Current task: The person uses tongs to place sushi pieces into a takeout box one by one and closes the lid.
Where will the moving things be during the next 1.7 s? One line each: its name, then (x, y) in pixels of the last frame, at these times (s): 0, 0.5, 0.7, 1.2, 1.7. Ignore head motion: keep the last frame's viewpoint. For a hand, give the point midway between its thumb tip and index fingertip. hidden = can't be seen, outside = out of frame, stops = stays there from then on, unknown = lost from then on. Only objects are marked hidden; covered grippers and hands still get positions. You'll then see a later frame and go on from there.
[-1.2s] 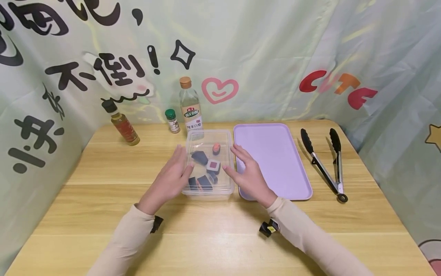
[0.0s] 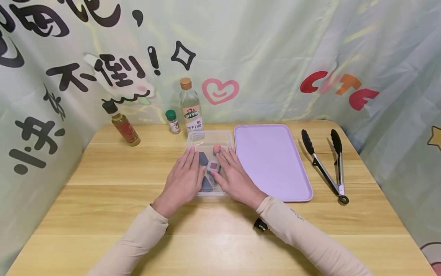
right hand: (217, 162) (217, 153) (220, 141) (220, 139) unknown

